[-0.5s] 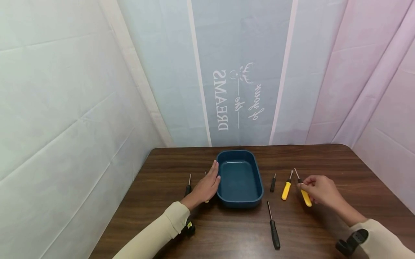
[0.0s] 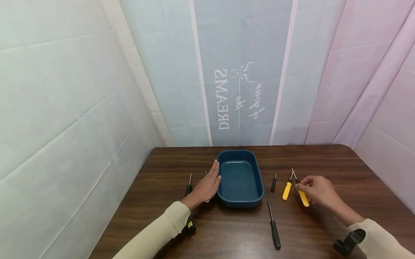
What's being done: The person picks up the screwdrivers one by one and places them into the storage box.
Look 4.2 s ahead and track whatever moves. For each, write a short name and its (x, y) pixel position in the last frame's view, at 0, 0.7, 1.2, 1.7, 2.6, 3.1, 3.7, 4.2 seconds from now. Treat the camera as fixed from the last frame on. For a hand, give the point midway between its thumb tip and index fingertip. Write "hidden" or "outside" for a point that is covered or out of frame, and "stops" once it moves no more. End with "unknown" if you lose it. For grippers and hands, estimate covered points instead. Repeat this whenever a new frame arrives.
yellow-handled screwdriver: (300, 188) (298, 184) (296, 179) (293, 179) (290, 180) (289, 181) (285, 180) (282, 178)
right hand: (304, 189) (302, 185) (300, 180) (297, 181) (293, 182) (292, 182) (288, 182) (284, 179)

